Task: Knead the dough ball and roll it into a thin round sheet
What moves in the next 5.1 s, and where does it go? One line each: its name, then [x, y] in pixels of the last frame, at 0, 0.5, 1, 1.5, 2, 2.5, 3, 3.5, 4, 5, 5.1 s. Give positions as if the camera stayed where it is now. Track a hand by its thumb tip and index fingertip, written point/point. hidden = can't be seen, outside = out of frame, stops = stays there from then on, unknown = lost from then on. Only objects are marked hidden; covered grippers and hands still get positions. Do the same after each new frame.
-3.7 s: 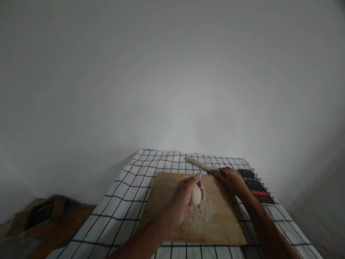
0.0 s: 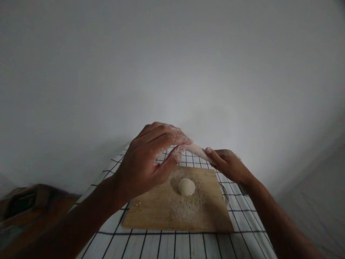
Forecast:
wooden rolling pin: [196, 150] [186, 186] [189, 191] [187, 186] [187, 193] [188, 190] [188, 195] [189, 196] [188, 197] [188, 193] [189, 189]
left hand: [184, 149]/[189, 147] [176, 172]/[180, 170] [173, 184]/[181, 172] [169, 177]/[176, 169] [171, 186]/[179, 175] [173, 187]/[179, 176] [174, 189]/[177, 185] [174, 191]/[177, 186] [172, 192]/[177, 189] [173, 190]/[178, 184] [172, 188]/[177, 181]
right hand: [209, 152]/[217, 168] [199, 181]/[215, 189] [201, 179]/[214, 194] [199, 177]/[207, 192] [201, 177]/[208, 191] [204, 175]/[206, 185] [207, 183]/[207, 189] [207, 183]/[204, 184] [208, 183]/[209, 193] [206, 175]/[209, 187] [203, 171]/[207, 181]

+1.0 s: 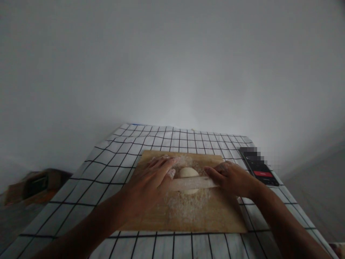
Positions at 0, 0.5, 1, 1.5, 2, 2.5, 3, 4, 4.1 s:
wooden rolling pin: [190, 183] [187, 179] [187, 186] [189, 181] [188, 187] [189, 189] [189, 191] [189, 185] [190, 180]
left hand: [169, 177]/[179, 161] [163, 168]/[173, 157] [167, 178]/[177, 164] [170, 178]/[177, 165] [171, 181]/[175, 175] [170, 185]/[175, 178] [169, 185]/[175, 181] [170, 183]/[176, 175] [169, 179]/[175, 171]
right hand: [205, 169]/[220, 185] [202, 167]/[212, 184] [205, 167]/[213, 182] [208, 164]/[211, 174] [212, 173]/[212, 179] [213, 173]/[208, 174] [214, 174]/[214, 184] [211, 164]/[215, 176] [208, 159]/[212, 170]

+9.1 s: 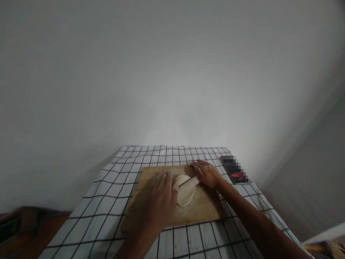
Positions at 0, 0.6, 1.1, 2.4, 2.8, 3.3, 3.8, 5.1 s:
wooden rolling pin: [187, 186] [192, 199] [188, 185] [182, 197] [184, 193] [184, 188] [181, 204] [178, 203]
left hand: [176, 189]/[177, 178] [182, 200]/[179, 180] [177, 185]/[177, 175] [172, 188]/[173, 174] [175, 181]/[176, 169] [181, 166]/[183, 160] [170, 196]/[172, 179] [164, 202]/[169, 184]
right hand: [196, 168]/[191, 167] [208, 195]/[201, 186] [198, 169]/[193, 167] [200, 198]/[194, 188] [199, 191]/[194, 183] [199, 185]/[194, 182] [192, 210]/[192, 189] [188, 209]/[193, 188]

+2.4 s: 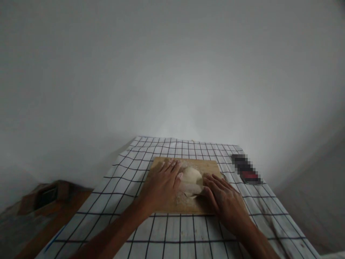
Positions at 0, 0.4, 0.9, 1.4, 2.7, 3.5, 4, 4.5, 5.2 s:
pale dough: [192, 180] [192, 180] [192, 180] [192, 180] [192, 180] [192, 180] [192, 183] [197, 180] [178, 183]
wooden rolling pin: [189, 188] [191, 184] [191, 180] [188, 195] [185, 193] [189, 206] [241, 186] [238, 187] [236, 188]
left hand: [180, 178]/[182, 165] [183, 172]/[185, 161] [190, 159]/[192, 154] [178, 185]/[181, 170] [172, 190]/[177, 175] [160, 188]/[167, 179] [193, 182]/[195, 173] [203, 176]/[204, 162] [191, 185]/[199, 179]
right hand: [208, 191]/[202, 181] [207, 185]/[202, 176] [207, 179]/[202, 176] [199, 201]/[199, 182] [195, 200]/[201, 181] [208, 216]/[211, 211] [240, 207]/[232, 210] [236, 207]/[230, 209] [234, 209]/[228, 209]

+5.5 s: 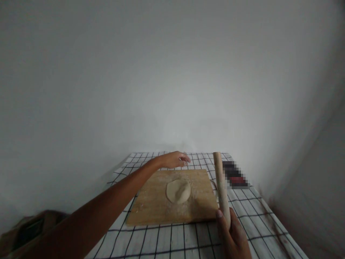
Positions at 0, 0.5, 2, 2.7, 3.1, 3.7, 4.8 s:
wooden rolling pin: [223, 193] [216, 194] [186, 187] [186, 199] [188, 189] [187, 197] [185, 198]
right hand: [220, 212]/[219, 218] [216, 213]/[214, 219] [195, 180]/[199, 182] [199, 203]/[195, 193] [198, 177]/[197, 176] [203, 196]/[196, 188] [200, 197]/[196, 188]

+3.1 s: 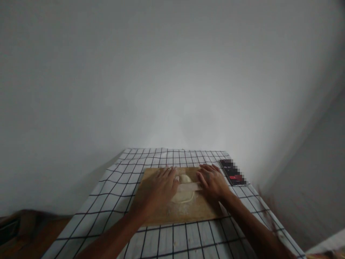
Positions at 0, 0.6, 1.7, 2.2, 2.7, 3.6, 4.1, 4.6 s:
wooden rolling pin: [188, 187] [188, 196] [186, 197] [185, 184] [187, 186] [185, 197] [183, 183] [185, 190]
left hand: [176, 182]/[179, 174] [179, 194]/[183, 179] [178, 197]/[181, 181] [177, 184]/[176, 174] [178, 185]/[176, 174] [175, 193]/[178, 182] [169, 180]/[174, 172] [172, 187]/[175, 176]
right hand: [199, 175]/[197, 173] [204, 194]/[197, 186] [202, 196]/[197, 186] [195, 167]/[192, 168] [197, 176]/[193, 173] [198, 189]/[197, 187] [192, 166]/[191, 171] [199, 180]/[194, 175]

